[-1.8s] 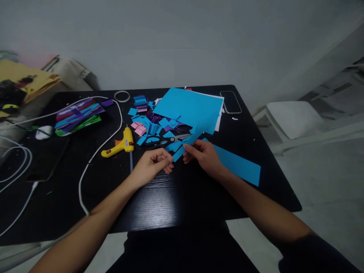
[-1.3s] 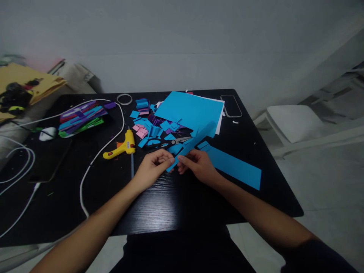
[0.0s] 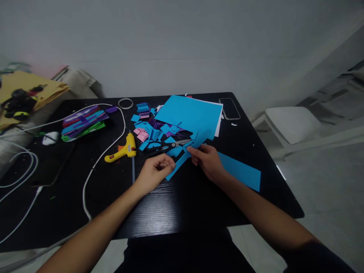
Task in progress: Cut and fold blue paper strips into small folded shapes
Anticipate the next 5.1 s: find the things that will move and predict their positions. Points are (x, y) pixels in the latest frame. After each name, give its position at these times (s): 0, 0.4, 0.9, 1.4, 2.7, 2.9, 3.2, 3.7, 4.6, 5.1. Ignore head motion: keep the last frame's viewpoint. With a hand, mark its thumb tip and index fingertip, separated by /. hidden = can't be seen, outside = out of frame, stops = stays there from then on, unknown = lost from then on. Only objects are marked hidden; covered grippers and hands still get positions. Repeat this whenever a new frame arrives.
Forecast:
creased blue paper strip: (187, 153) (183, 159) (181, 160) (178, 154) (179, 158) (181, 156) (182, 154) (181, 154) (180, 162) (182, 166)
left hand: (177, 164)/(174, 168) (180, 164)/(176, 169) (178, 164)/(176, 168) (176, 159)/(175, 162) (179, 165)/(176, 158) (179, 164)/(177, 157) (177, 163)/(176, 158) (175, 164)/(176, 160) (179, 166)/(176, 156) (181, 178)/(186, 172)
right hand: (188, 146)/(193, 154) (184, 151)/(191, 160) (193, 140)/(200, 147) (199, 135)/(198, 138) (177, 160)/(179, 156) (177, 159)/(179, 156) (178, 159)/(180, 157) (177, 160)/(181, 157) (178, 157)/(180, 158) (181, 155)/(181, 156)

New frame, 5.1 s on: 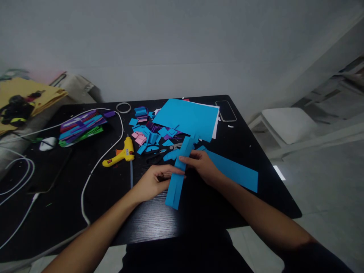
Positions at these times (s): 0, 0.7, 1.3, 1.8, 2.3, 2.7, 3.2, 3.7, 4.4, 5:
creased blue paper strip: (180, 168) (177, 163) (171, 181) (168, 178) (169, 173) (169, 171) (170, 167) (169, 167) (171, 160) (169, 156)
left hand: (179, 181)/(184, 175) (175, 173)/(181, 181) (174, 186)/(185, 169) (173, 176)/(170, 144) (170, 171)/(171, 149) (170, 171)/(170, 148) (172, 169)/(170, 146) (169, 165)/(169, 148) (161, 154)/(161, 147) (163, 156)/(160, 156)
right hand: (179, 157)/(179, 158) (182, 152)/(182, 153) (179, 153)/(173, 157) (174, 172)/(167, 171) (174, 173)/(168, 173) (173, 173)/(170, 174) (172, 174)/(169, 175) (176, 163)/(168, 169) (175, 166)/(174, 161) (179, 157)/(180, 154)

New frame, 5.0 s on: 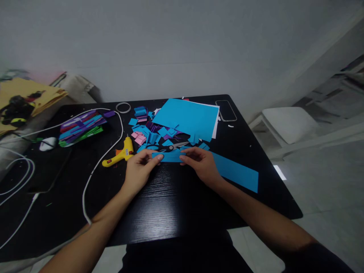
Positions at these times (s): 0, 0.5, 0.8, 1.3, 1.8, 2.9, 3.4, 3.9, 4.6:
creased blue paper strip: (169, 156) (170, 157) (170, 157) (170, 157) (171, 155) (172, 152) (172, 154) (183, 184) (181, 177)
left hand: (163, 156)/(160, 156) (163, 158)/(159, 157) (164, 157)/(160, 157) (164, 157)/(159, 158) (160, 154)/(158, 157) (165, 155)/(161, 160) (163, 154)/(160, 159) (172, 175)/(167, 179) (172, 167)/(170, 170)

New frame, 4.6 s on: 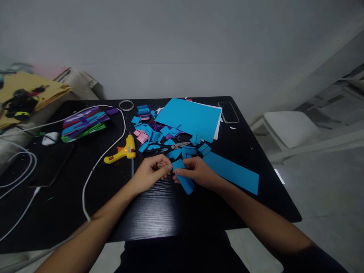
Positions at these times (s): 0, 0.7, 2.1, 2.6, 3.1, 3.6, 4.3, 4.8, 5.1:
creased blue paper strip: (183, 176) (180, 176) (185, 176) (184, 172) (182, 176) (181, 175) (177, 166) stops
left hand: (173, 166)/(171, 169) (171, 164)/(169, 168) (173, 167)/(176, 162) (171, 164)/(172, 164) stops
right hand: (174, 172)/(172, 172) (174, 183)/(172, 180) (175, 167)/(172, 175) (182, 165)/(169, 175) (185, 171)/(169, 173) (174, 167)/(175, 163) (176, 165)/(181, 166) stops

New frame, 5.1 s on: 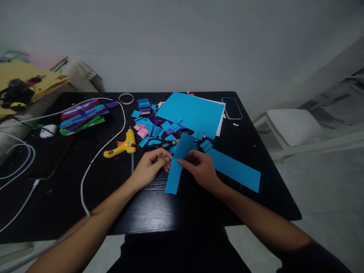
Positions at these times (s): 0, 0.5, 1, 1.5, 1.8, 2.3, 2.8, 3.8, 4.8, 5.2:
creased blue paper strip: (177, 162) (177, 162) (172, 178) (170, 175) (170, 177) (180, 152) (179, 151) (178, 151) (168, 175) (168, 179)
left hand: (173, 158)/(173, 161) (173, 158)/(173, 161) (174, 160)/(172, 163) (175, 160)/(174, 163) (177, 165)/(174, 168) (172, 158)/(170, 159) (170, 154)/(169, 155) (169, 152)/(167, 156) (175, 161)/(173, 164) (174, 161)/(172, 165)
right hand: (177, 160)/(184, 163) (177, 160)/(183, 162) (180, 163)/(176, 160) (177, 162)/(179, 159) (176, 162)/(177, 161) (192, 143)/(191, 145) (192, 143)/(191, 145) (190, 143)/(190, 146) (177, 160)/(178, 163) (176, 164)/(177, 166)

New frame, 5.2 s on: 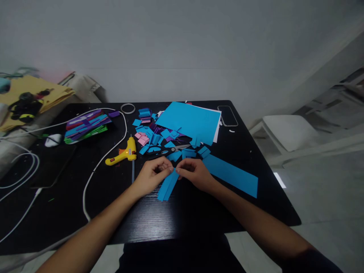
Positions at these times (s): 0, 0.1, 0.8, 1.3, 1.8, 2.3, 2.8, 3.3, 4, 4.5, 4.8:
creased blue paper strip: (168, 185) (167, 185) (157, 176) (177, 188) (179, 191) (179, 192) (178, 194) (183, 183) (184, 184) (182, 187) (182, 186)
left hand: (174, 167)/(172, 171) (173, 167)/(171, 171) (164, 160)/(163, 163) (174, 170)/(172, 173) (171, 174)/(171, 178) (167, 175)/(168, 178) (172, 174)/(172, 177) (168, 169)/(166, 173) (167, 169)/(161, 179) (166, 168)/(153, 187) (170, 163)/(171, 168)

